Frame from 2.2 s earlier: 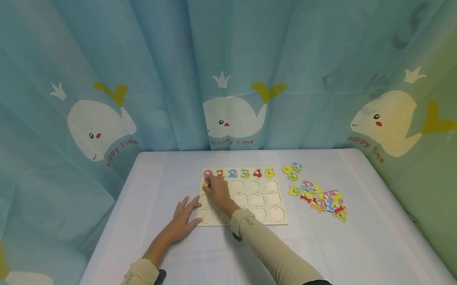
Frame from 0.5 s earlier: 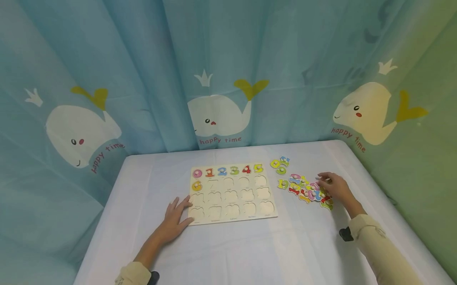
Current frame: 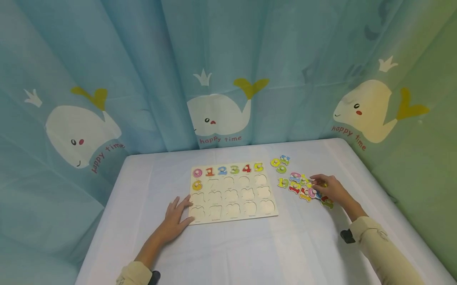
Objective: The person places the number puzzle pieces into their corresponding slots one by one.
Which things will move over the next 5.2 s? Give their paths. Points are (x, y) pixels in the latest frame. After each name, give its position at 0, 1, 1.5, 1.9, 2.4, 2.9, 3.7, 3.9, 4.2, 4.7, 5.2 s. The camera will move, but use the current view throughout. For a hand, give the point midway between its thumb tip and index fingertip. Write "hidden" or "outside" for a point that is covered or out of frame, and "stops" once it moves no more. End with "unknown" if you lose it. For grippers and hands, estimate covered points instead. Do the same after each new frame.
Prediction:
pink number 7 piece: hidden (330, 177) (328, 178) (328, 182) (335, 185) (338, 185) (338, 189) (339, 189) (324, 172) (252, 177) (226, 177)
yellow and red number 11 piece: (326, 200) (326, 200) (326, 200) (326, 200) (329, 194) (337, 197) stops
right hand: (313, 181) (330, 176) (329, 178) (329, 186) (333, 188) (338, 186) (337, 186) (339, 185) (325, 170) (253, 174) (223, 178)

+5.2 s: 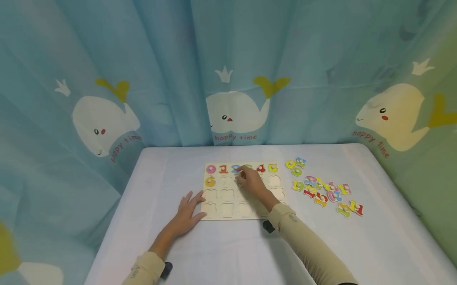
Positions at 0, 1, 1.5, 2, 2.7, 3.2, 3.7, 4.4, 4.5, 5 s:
pink number 7 piece: (239, 176) (225, 180) stops
yellow number 8 piece: (290, 165) (290, 165) (290, 165) (290, 165) (290, 165) (290, 165) (290, 165) (290, 165) (290, 164) (280, 163)
right hand: (236, 176) (224, 177) (225, 177) (227, 175) (258, 176) (273, 179) (276, 180) (291, 162) (291, 163) (281, 162)

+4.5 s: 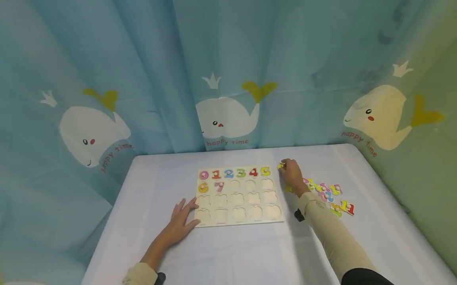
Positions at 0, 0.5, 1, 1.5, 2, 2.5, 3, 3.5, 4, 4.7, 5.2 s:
yellow number 8 piece: (281, 166) (272, 166) (237, 186) stops
green number 9 piece: (289, 174) (289, 174) (289, 174) (289, 174) (289, 174) (289, 174) (289, 174) (289, 174) (289, 174) (289, 173) (279, 173)
right hand: (283, 166) (273, 164) (236, 184) (232, 184) (234, 182) (252, 180) (289, 176) (305, 175) (310, 177) (293, 170) (280, 170)

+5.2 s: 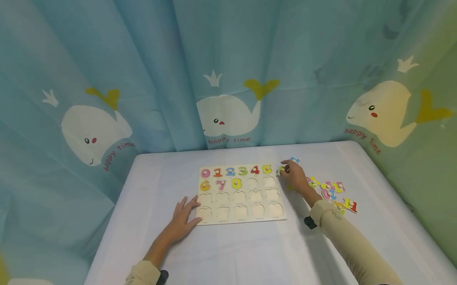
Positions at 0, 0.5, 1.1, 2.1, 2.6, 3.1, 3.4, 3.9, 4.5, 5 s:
green number 9 piece: (281, 171) (252, 181) stops
blue and pink number 10 piece: hidden hidden hidden hidden (303, 179) (275, 179) (268, 181) stops
right hand: (281, 168) (252, 180) (250, 180) (297, 172) (303, 177) (276, 175) (268, 178) stops

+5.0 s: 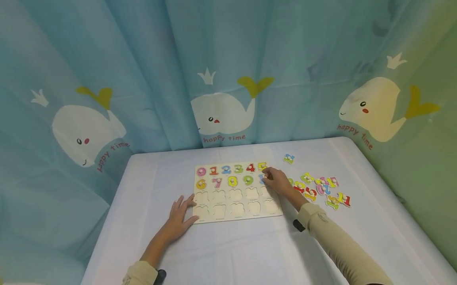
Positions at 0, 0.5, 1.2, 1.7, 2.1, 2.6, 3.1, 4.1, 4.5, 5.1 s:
yellow and red number 11 piece: (343, 199) (343, 199) (343, 199) (343, 199) (340, 192) (271, 186) (212, 198) (200, 195) stops
right hand: (263, 176) (276, 172) (333, 177) (342, 196) (340, 188) (270, 183) (210, 196) (199, 194) (221, 188) (290, 159)

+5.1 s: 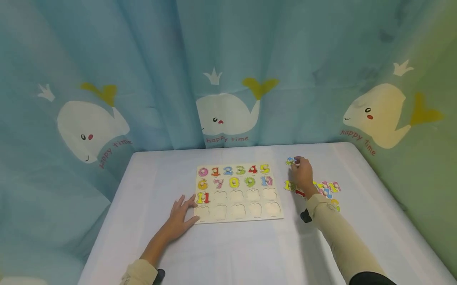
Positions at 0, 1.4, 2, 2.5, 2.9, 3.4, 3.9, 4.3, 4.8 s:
green and blue number 12 piece: (291, 162) (240, 194) (219, 196) stops
yellow and green number 13 piece: (309, 182) (309, 182) (309, 182) (309, 182) (309, 182) (309, 182) (310, 181) (309, 181) (268, 185)
right hand: (293, 162) (239, 190) (216, 194) (216, 194) (236, 192) (280, 181) (311, 177) (311, 178) (268, 181)

